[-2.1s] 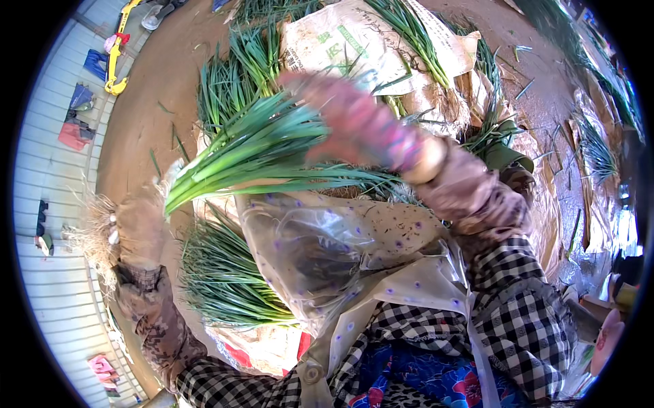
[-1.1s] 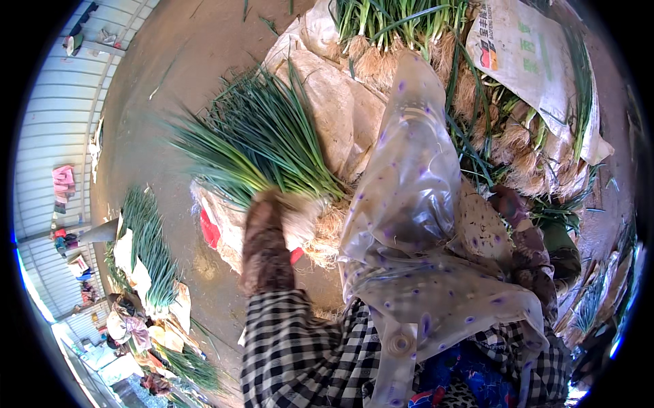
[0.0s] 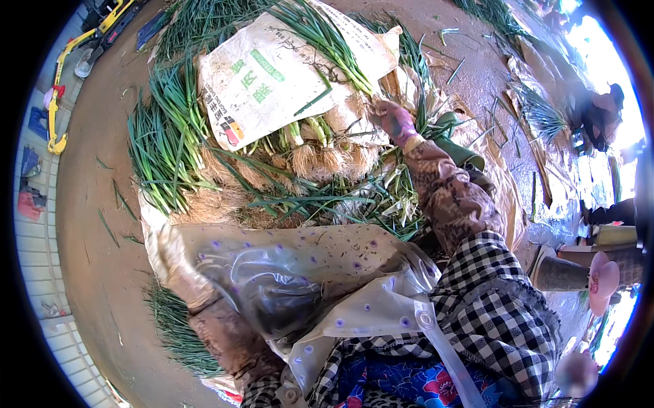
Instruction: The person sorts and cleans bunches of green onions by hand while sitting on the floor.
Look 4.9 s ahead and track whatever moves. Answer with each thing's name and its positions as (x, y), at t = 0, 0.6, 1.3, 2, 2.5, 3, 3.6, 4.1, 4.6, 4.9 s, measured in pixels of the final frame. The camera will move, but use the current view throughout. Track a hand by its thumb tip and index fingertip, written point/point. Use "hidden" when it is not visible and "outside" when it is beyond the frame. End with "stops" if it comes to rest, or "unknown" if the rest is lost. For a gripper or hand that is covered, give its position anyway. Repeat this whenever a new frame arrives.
bunch of green onions: (335, 51) (302, 82) (299, 148) (283, 155) (279, 157) (288, 163) (282, 169) (289, 162) (299, 163) (304, 165)
left hand: (172, 241)/(159, 228) (295, 189)/(301, 184) (336, 212)/(343, 213) (308, 201)/(314, 193) (290, 205)/(301, 198) (302, 220)/(324, 215) (283, 216)/(304, 214) (281, 209)/(311, 204) (302, 217)/(318, 219) (306, 223)/(320, 229)
right hand: (374, 113)/(379, 105) (340, 120)/(334, 119) (302, 142)/(305, 138) (382, 176)/(377, 182) (395, 189)/(394, 178) (298, 148)/(290, 153) (329, 185)/(335, 196) (429, 178)/(431, 184) (351, 200)/(349, 191) (318, 218)/(313, 214)

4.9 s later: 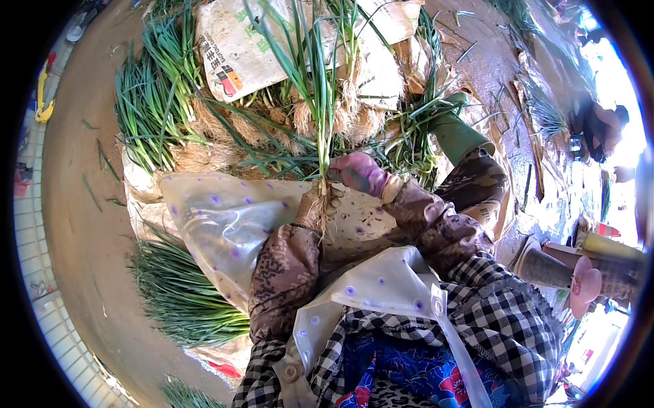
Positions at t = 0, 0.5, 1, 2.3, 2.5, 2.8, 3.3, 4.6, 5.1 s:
bunch of green onions: (322, 117) (319, 108) (320, 122) (262, 135) (264, 137) (275, 132) (278, 137) (276, 139) (269, 144)
small bunch of green onions: (349, 46) (349, 46) (349, 46) (322, 85) (319, 100) (330, 98) (312, 104) (317, 108) (326, 118)
left hand: (317, 182)/(331, 189) (320, 173)/(333, 167) (330, 176)/(351, 178) (320, 160)/(324, 151) (327, 164)/(329, 160) (329, 167)/(335, 165) (320, 167)/(334, 172) (317, 167)/(328, 173) (309, 168)/(314, 162)
right hand: (330, 177)/(325, 172) (371, 167)/(370, 151) (325, 163)/(319, 157) (341, 151)/(350, 147) (338, 163)/(341, 163) (336, 110)/(333, 114) (315, 128)/(315, 132) (333, 156)/(334, 158) (368, 147)/(371, 141)

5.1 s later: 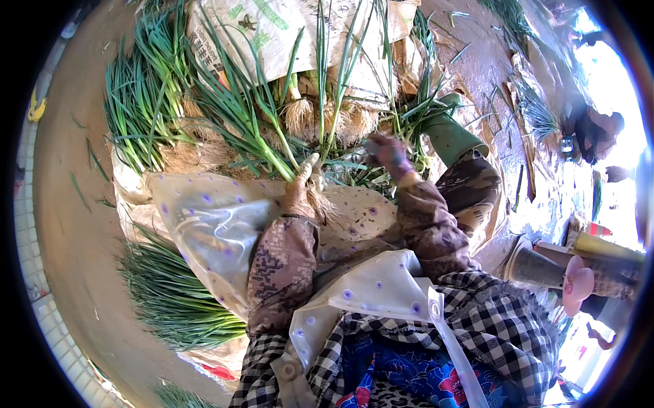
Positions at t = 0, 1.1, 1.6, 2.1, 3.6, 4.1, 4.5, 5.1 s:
bunch of green onions: (268, 138) (278, 131) (282, 133) (273, 128) (272, 128) (300, 128) (254, 145) (203, 111)
small bunch of green onions: (330, 112) (339, 112) (305, 96) hidden hidden hidden hidden hidden
left hand: (308, 164)/(313, 158) (313, 159)/(323, 157) (318, 172)/(326, 168) (308, 167)/(314, 164) (310, 161)/(312, 149) (324, 185)/(330, 176) (271, 191)/(277, 187) (233, 141)/(236, 126)
right hand: (368, 144)/(371, 139) (377, 152)/(378, 139) (310, 122)/(317, 117) (392, 131)/(386, 132) (328, 169)/(323, 169) (318, 121)/(313, 124) (407, 72)/(401, 75) (417, 94)/(418, 91)

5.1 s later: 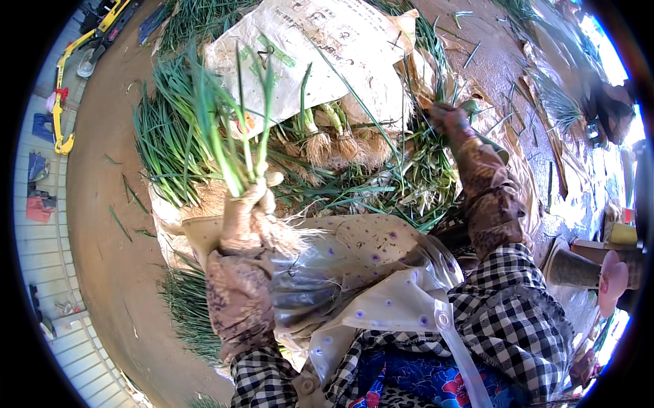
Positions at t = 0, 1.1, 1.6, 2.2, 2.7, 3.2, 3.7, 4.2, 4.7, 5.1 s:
bunch of green onions: (235, 153) (308, 194) (310, 191) (334, 191) (338, 195) (328, 186) (331, 209) (267, 199) (284, 220) (158, 180)
left hand: (264, 178)/(266, 164) (297, 252)/(323, 246) (306, 253)/(320, 245) (334, 253)/(339, 241) (325, 256)/(326, 243) (323, 243)/(324, 228) (300, 266)/(304, 245) (230, 247)/(243, 240) (247, 269)/(257, 255) (142, 254)/(158, 255)
right hand: (437, 110)/(439, 107) (369, 144)/(357, 149) (459, 107)/(464, 106) (405, 127)/(399, 120) (371, 158)/(366, 160) (396, 154)/(393, 163) (386, 167)/(378, 165) (468, 109)/(473, 99) (318, 193)/(296, 173) (456, 96)/(455, 96)

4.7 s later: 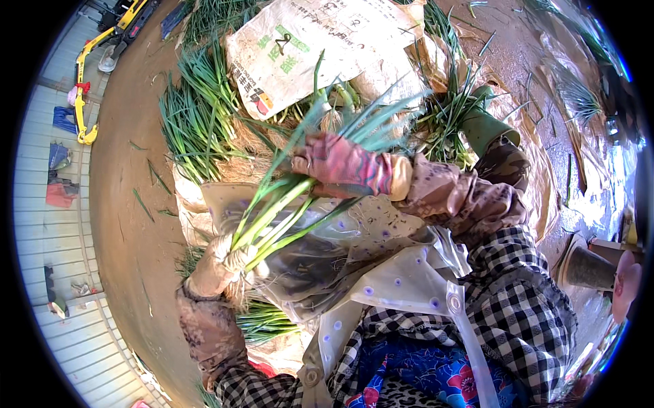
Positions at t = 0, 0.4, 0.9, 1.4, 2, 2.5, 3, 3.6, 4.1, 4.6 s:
bunch of green onions: (286, 199) (166, 164) (230, 113) (330, 130) (338, 133) (344, 123) (354, 130) (331, 118) (326, 108) (325, 86)
left hand: (247, 245)/(259, 233) (149, 236)/(164, 237) (214, 167)/(241, 152) (341, 175)/(356, 173) (367, 180)/(368, 168) (376, 183)/(354, 158) (361, 157)/(381, 152) (342, 137)/(361, 130) (340, 124)/(356, 122) (345, 84)/(350, 86)
right hand: (321, 173)/(299, 153) (461, 80)/(461, 81) (397, 113)/(391, 105) (344, 143)/(341, 141) (447, 108)/(445, 99) (358, 149)/(363, 143) (384, 132)/(378, 137) (480, 128)/(489, 114) (376, 174)/(380, 166) (461, 195)/(462, 189)

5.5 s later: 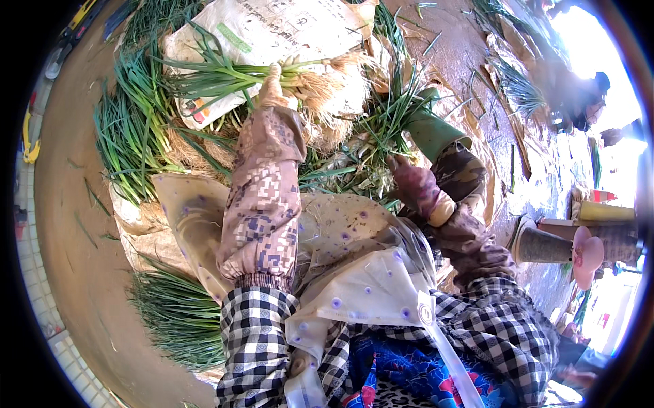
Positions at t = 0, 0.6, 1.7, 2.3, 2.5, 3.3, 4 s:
bunch of green onions: (261, 76) (250, 98) (296, 142) (278, 125) (263, 145) (260, 232) (144, 355)
left hand: (273, 61)/(283, 59) (302, 108)/(298, 101) (282, 171)/(319, 165) (316, 165)/(312, 156) (288, 185)/(286, 173) (280, 285)/(285, 263) (163, 351)/(169, 344)
right hand: (387, 183)/(386, 158) (312, 165)/(317, 166) (289, 127)/(274, 130) (321, 206)/(318, 203) (322, 189)/(320, 187) (342, 121)/(349, 122) (345, 142)/(340, 144)

